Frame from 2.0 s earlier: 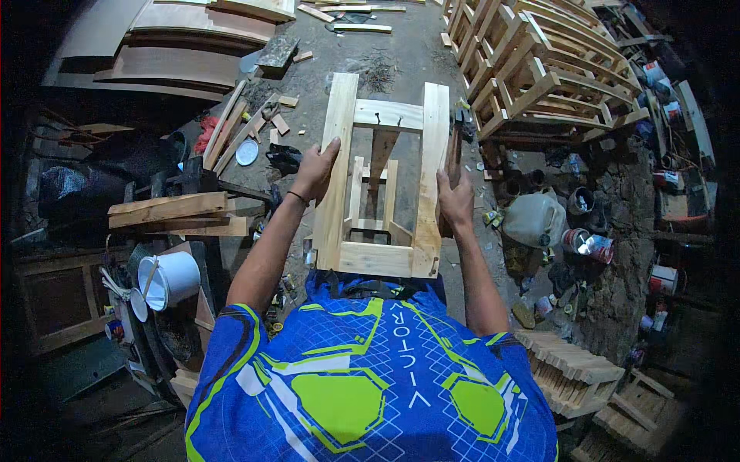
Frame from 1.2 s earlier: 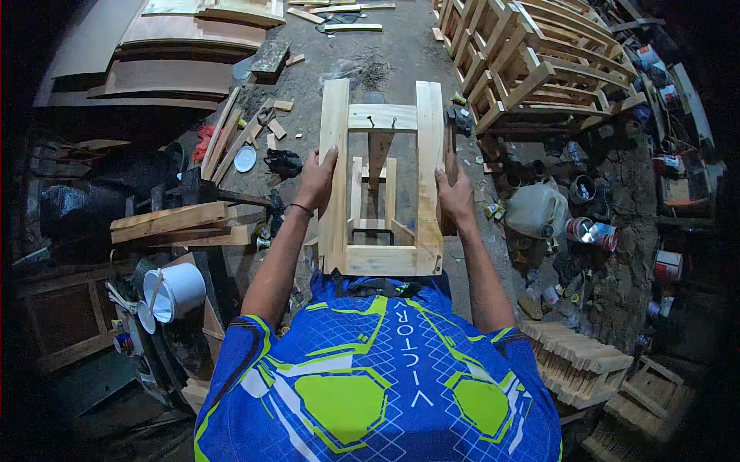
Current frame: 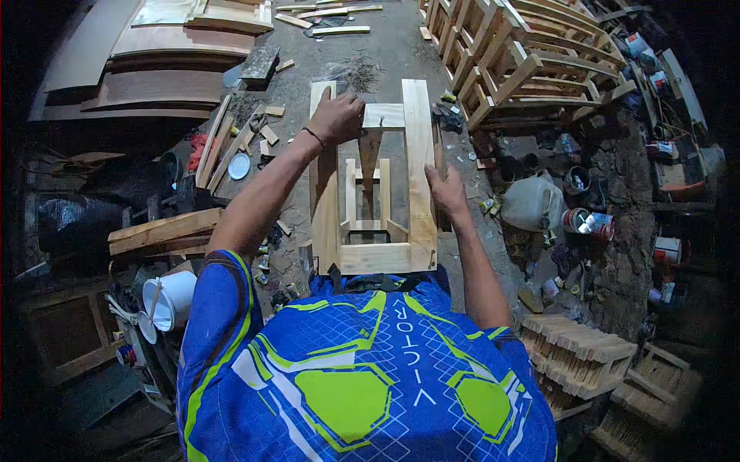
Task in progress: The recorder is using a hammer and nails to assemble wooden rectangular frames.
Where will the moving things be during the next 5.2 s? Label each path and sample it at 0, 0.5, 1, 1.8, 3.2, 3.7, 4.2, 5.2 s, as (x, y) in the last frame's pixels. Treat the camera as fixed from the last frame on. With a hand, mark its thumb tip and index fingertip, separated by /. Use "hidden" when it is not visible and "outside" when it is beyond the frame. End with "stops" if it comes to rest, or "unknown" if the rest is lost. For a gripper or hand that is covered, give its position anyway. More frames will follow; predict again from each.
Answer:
claw hammer: (439, 154) (436, 155) (453, 140) (406, 148) (401, 146) (406, 142) (407, 144) outside
left hand: (362, 134)/(359, 104) (336, 135)/(307, 103) (331, 150)/(331, 155) (329, 146)/(330, 150) (328, 147)/(329, 150) (330, 145)/(332, 148) (330, 144)/(332, 150) (319, 132)/(320, 152)
right hand: (428, 166)/(433, 169) (426, 168)/(430, 171) (439, 162)/(448, 160) (411, 179)/(423, 173) (423, 179)/(432, 166) (435, 176)/(442, 166) (431, 181)/(438, 173) (464, 21)/(453, 24)

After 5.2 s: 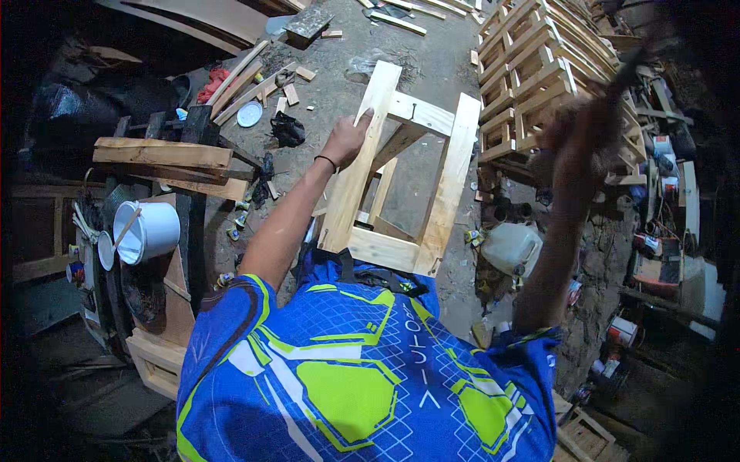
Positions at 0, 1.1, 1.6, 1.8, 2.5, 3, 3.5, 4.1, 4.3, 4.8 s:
claw hammer: (622, 81) (407, 187) (393, 196) (438, 148) (489, 116) (646, 249) (610, 132) (661, 188) (440, 135) (459, 116)
left hand: (372, 111)/(359, 130) (364, 108)/(362, 125) (358, 111)/(360, 129) (363, 110)/(359, 124) (368, 116)/(358, 104) stops
right hand: (588, 101)/(571, 93) (455, 198)/(448, 176) (446, 200)/(437, 176) (464, 180)/(461, 155) (476, 167)/(485, 155) (543, 196)/(535, 160) (520, 184)/(526, 167) (538, 164)/(536, 150) (462, 163)/(467, 158) (463, 160)/(474, 160)

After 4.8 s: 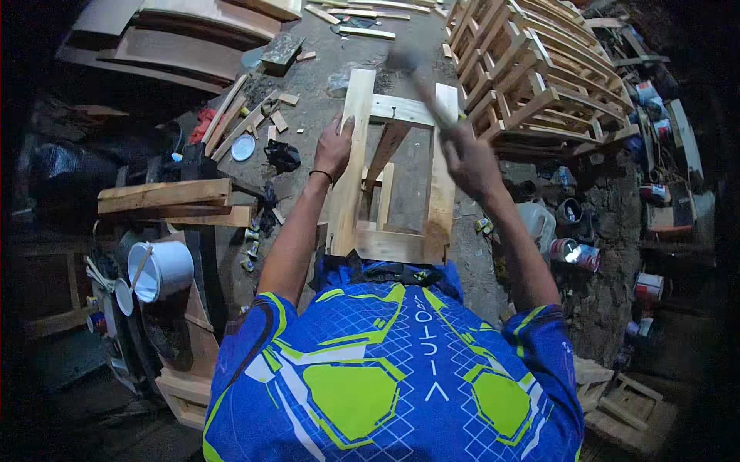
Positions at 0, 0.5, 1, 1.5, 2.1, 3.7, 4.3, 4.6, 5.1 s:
wooden frame assembly: (391, 170) (392, 171) (387, 171) (387, 173) (388, 174) (392, 171) (397, 171) (408, 185) (395, 165)
claw hammer: (430, 102) (602, 56) (443, 49) (424, 73) (429, 89) (441, 135) (448, 147) (517, 199) (433, 213)
left hand: (350, 120)/(341, 112) (351, 120)/(341, 114) (347, 121)/(336, 110) (348, 121)/(339, 109) (349, 120)/(338, 109) (358, 116)/(349, 109) (360, 121)/(351, 115) (383, 128)/(371, 105) (414, 255)/(427, 204)
right hand: (443, 142)/(455, 141) (553, 81)/(533, 71) (456, 66)/(451, 57) (453, 82)/(445, 73) (453, 103)/(448, 87) (452, 166)/(463, 159) (464, 191)/(473, 182) (501, 235)/(518, 215) (419, 241)/(435, 218)

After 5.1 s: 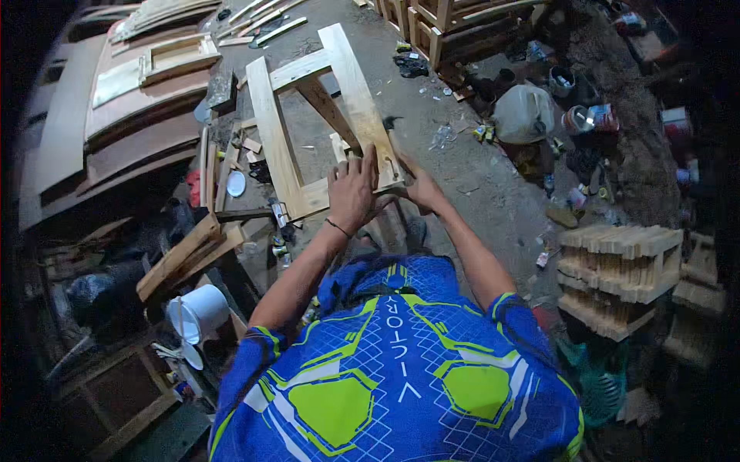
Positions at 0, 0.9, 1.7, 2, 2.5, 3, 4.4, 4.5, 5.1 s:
wooden frame assembly: (326, 127) (310, 131) (304, 142) (304, 140) (302, 133) stops
claw hammer: (397, 148) (391, 179) (359, 215) (375, 194) (335, 145) (346, 146) (356, 143) (356, 142) (348, 144)
left hand: (391, 200)/(371, 145) (340, 189)/(317, 142) (322, 176)/(299, 134) (320, 167)/(291, 137) (333, 168)/(307, 157) (349, 177)/(321, 158) (350, 186)/(332, 136) (348, 185)/(331, 138) (340, 189)/(323, 139)
right hand: (398, 183)/(402, 152) (390, 195)/(395, 179) (375, 226)/(357, 225) (372, 210)/(376, 186) (344, 177)/(336, 150) (354, 184)/(352, 153) (364, 185)/(359, 151) (363, 184)/(360, 153) (355, 187)/(353, 154)

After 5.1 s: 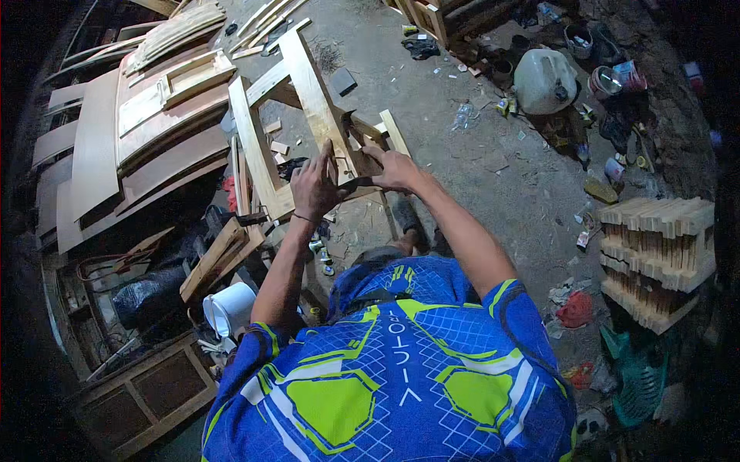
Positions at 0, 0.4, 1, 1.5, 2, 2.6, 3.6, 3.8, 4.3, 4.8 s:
claw hammer: (360, 139) (371, 140) (421, 142) (436, 194) (430, 181) (409, 186) (480, 212) (474, 219) (438, 198) (420, 186)
left hand: (354, 185)/(327, 139) (361, 182)/(338, 138) (371, 182)/(344, 140) (378, 181)/(352, 139) (367, 172)/(346, 137) (372, 174)/(342, 136) (357, 224)/(371, 219) (332, 185)/(356, 177) (327, 151)/(354, 146) (332, 144)/(362, 139)
right hand: (372, 180)/(367, 148) (382, 182)/(378, 149) (432, 178)/(439, 156) (448, 232)/(451, 211) (438, 226)/(445, 209) (439, 230)/(450, 219) (477, 219)/(476, 218) (472, 222)/(471, 220) (436, 201)/(437, 195) (424, 194)/(426, 187)

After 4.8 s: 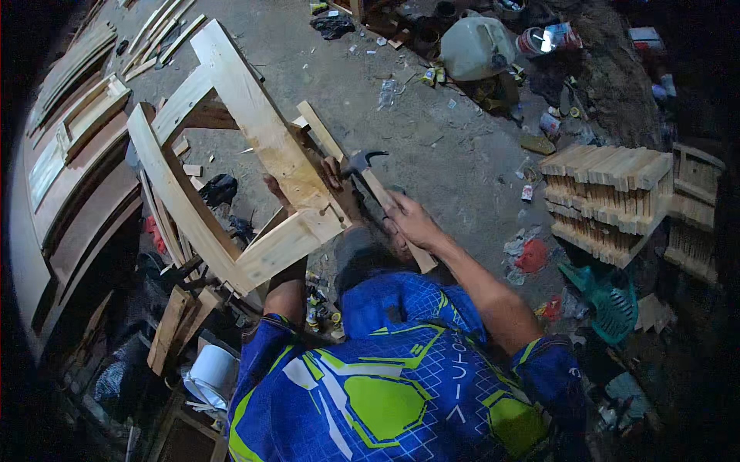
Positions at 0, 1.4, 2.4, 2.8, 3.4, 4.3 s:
wooden frame assembly: (245, 162) (245, 164) (253, 158) (253, 158) (250, 151) (277, 118)
claw hammer: (380, 194) (538, 345) (556, 331) (548, 327) (386, 211) (455, 224)
left hand: (265, 165)/(300, 151) (280, 163)/(327, 145) (285, 156)/(341, 139) (287, 160)/(344, 146) (352, 236)/(352, 228) (374, 152)/(332, 126)
right hand: (390, 204)/(386, 193) (458, 315)/(461, 296) (451, 291)/(450, 268) (432, 289)/(437, 274) (409, 237)/(414, 216) (458, 245)/(463, 220)

